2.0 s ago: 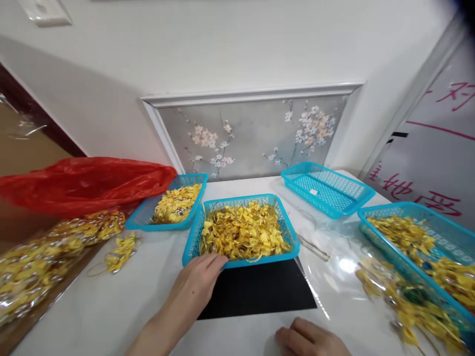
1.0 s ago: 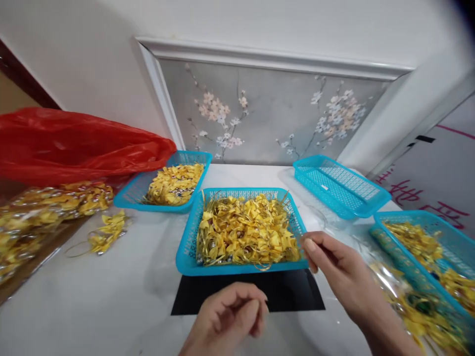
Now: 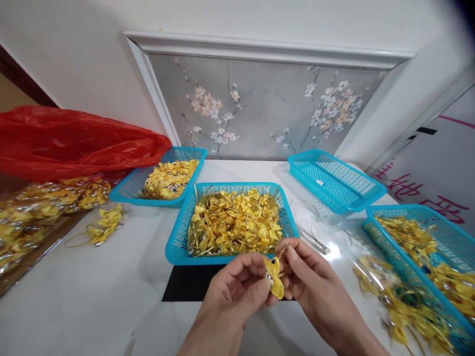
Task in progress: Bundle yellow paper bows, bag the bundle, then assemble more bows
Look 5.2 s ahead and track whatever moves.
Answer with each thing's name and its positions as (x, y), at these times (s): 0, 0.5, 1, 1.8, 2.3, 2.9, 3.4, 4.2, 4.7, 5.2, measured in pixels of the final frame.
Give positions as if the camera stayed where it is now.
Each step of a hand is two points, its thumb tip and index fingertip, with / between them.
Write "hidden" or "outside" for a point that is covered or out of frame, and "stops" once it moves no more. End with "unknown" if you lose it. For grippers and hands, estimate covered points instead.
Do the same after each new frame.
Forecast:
yellow bow with silver bell: (274, 278) (277, 280) (271, 279) (263, 277) (271, 277) (257, 288) (263, 284) (263, 296) (268, 297) (276, 292)
left hand: (272, 275)/(270, 264) (256, 268)/(266, 267) (277, 290)/(267, 266) (267, 289)/(259, 268) (259, 285)/(256, 273) (256, 269)/(248, 280) (262, 291)/(263, 292) (257, 280)/(252, 296) (268, 285)/(261, 303) (282, 307)/(274, 318)
right hand: (291, 249)/(279, 253) (281, 267)/(275, 270) (282, 265)/(275, 252) (277, 281)/(268, 284) (289, 284)/(270, 265) (273, 287)/(276, 293) (271, 278)/(275, 297) (272, 277)/(278, 299) (266, 280)/(270, 296) (275, 271)/(276, 294)

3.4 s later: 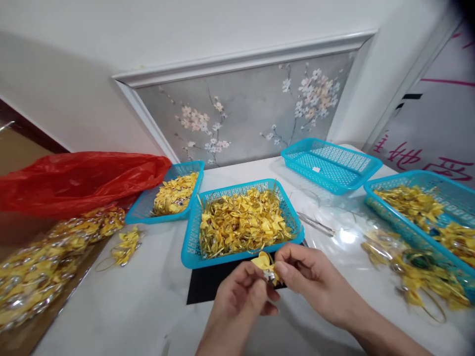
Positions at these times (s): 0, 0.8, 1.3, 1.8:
yellow bow with silver bell: (267, 269) (269, 279) (274, 279) (280, 274)
left hand: (265, 273)/(270, 277) (260, 265)/(260, 282) (271, 269)/(269, 286) (286, 285)/(282, 297)

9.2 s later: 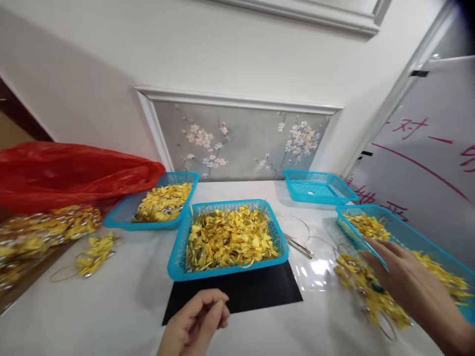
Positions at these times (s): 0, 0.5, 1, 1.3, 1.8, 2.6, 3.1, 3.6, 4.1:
yellow bow with silver bell: hidden hidden hidden (266, 243) (256, 248) (232, 289) (235, 290) (241, 304) (238, 299)
right hand: (361, 252)/(359, 239) (252, 270)/(245, 266) (259, 252)/(260, 261) (268, 238)/(267, 246) (266, 224)/(262, 238) (251, 281)/(250, 271) (243, 292)/(244, 313) (249, 285)/(259, 308) (243, 296)/(245, 313)

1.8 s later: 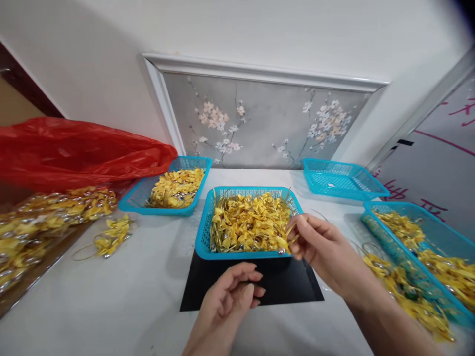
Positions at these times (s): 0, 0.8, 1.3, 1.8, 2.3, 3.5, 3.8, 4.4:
yellow bow with silver bell: (283, 243) (255, 286) (257, 286) (265, 302) (262, 296) (258, 301) (265, 304) (262, 304)
left hand: (254, 281)/(257, 269) (255, 288)/(253, 294) (269, 305)/(265, 314) (260, 314)/(261, 313) (246, 295)/(249, 308) (261, 304)/(254, 322) (265, 310)/(258, 331) (255, 310)/(258, 308)
right hand: (297, 218)/(290, 232) (275, 279)/(272, 265) (267, 291)/(268, 312) (275, 284)/(285, 309) (267, 294)/(268, 310) (265, 294)/(261, 299) (266, 293)/(268, 310) (266, 294)/(265, 309)

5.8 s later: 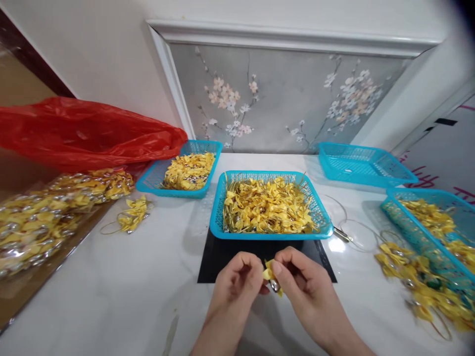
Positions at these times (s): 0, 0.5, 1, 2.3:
left hand: (261, 262)/(264, 279) (266, 267)/(267, 281) (270, 268)/(268, 289) (276, 267)/(281, 288)
right hand: (273, 263)/(275, 278) (268, 273)/(268, 280) (274, 264)/(273, 276) (277, 261)/(274, 249)

